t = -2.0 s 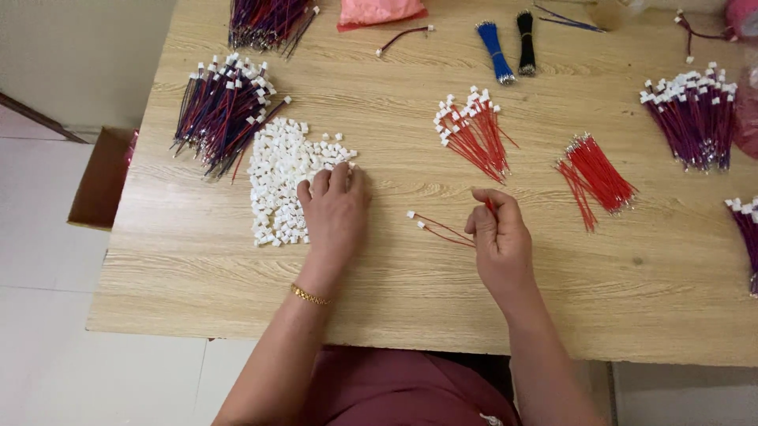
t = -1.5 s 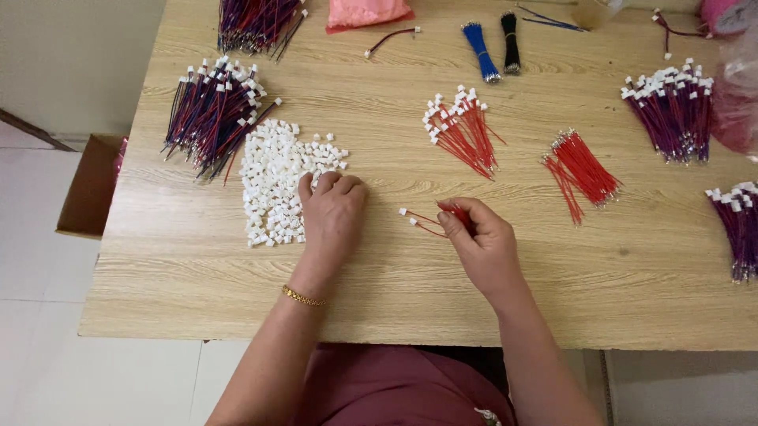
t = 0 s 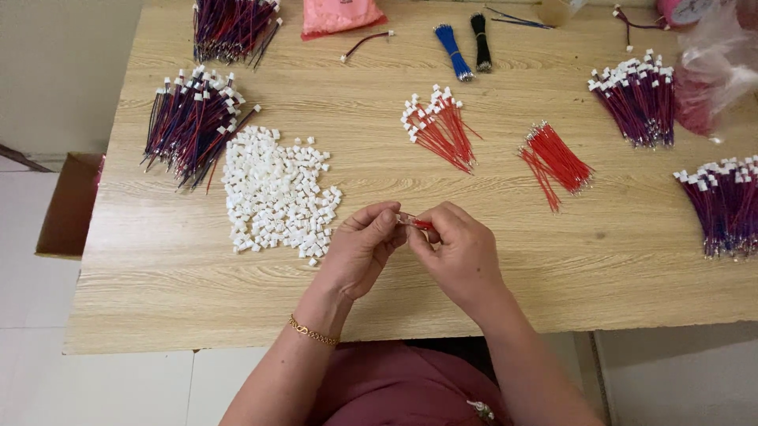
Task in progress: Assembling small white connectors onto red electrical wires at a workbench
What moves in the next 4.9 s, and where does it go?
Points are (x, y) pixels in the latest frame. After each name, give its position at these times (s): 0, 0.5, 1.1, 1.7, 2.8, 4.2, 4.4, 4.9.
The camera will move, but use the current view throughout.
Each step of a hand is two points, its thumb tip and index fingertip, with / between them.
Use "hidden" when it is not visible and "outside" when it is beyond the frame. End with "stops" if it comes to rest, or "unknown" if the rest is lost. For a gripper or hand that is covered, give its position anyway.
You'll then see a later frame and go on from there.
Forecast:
bunch of red wires: (422, 225) (416, 225) (414, 220) (447, 194) (417, 215) (432, 215) (432, 216) (426, 220)
small white connector: (399, 217) (398, 220) (383, 210) (367, 200) hidden hidden hidden hidden
left hand: (390, 215)/(396, 206) (390, 214)/(393, 208) (403, 208)/(401, 204) (339, 195)/(336, 192) (398, 213)/(401, 206) (390, 213)/(397, 201) (390, 214)/(398, 203) (396, 216)/(402, 205)
right hand: (411, 227)/(418, 230) (409, 228)/(414, 232) (408, 222)/(411, 221) (445, 199)/(444, 189) (407, 218)/(407, 217) (417, 219)/(419, 220) stops

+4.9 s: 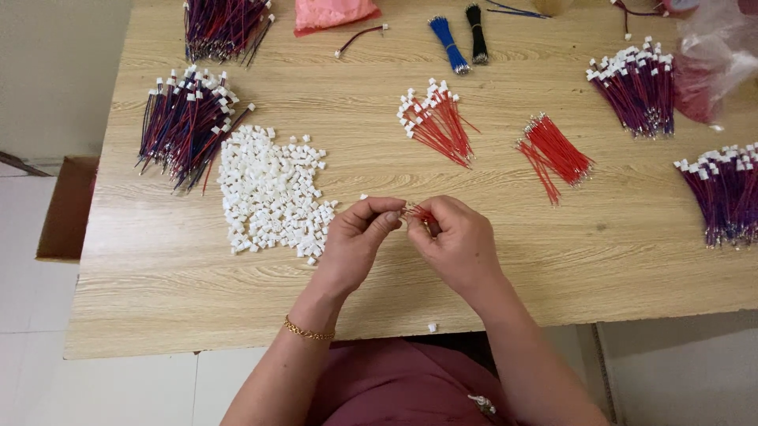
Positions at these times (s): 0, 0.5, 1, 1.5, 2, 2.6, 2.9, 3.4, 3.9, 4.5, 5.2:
bunch of red wires: (423, 215) (425, 212) (425, 211) (440, 216) (426, 192) (412, 224) (416, 220) (429, 216) (428, 213) (422, 216) (422, 219)
few red wires with white connectors: hidden hidden hidden (411, 209) (416, 180) (429, 181) stops
small white connector: (432, 327) (432, 327) (432, 327) (432, 327) hidden hidden hidden (392, 218) (382, 216) (391, 218) hidden
left hand: (393, 212)/(399, 201) (396, 212)/(400, 202) (400, 208)/(404, 200) (399, 220)/(406, 209) (436, 331)/(439, 328) (394, 231)/(393, 216) (393, 226)/(394, 216) (390, 223)/(392, 207) (390, 222)/(386, 204) (390, 225)/(393, 209) (392, 224)/(397, 211)
right hand: (411, 215)/(417, 221) (412, 213)/(418, 217) (412, 208)/(417, 214) (438, 213)/(433, 206) (418, 198)/(419, 194) (407, 226)/(404, 228) (407, 226)/(405, 223) (414, 220)/(413, 220) (411, 220)/(412, 217) (410, 219)/(414, 220) (412, 225)/(418, 226)

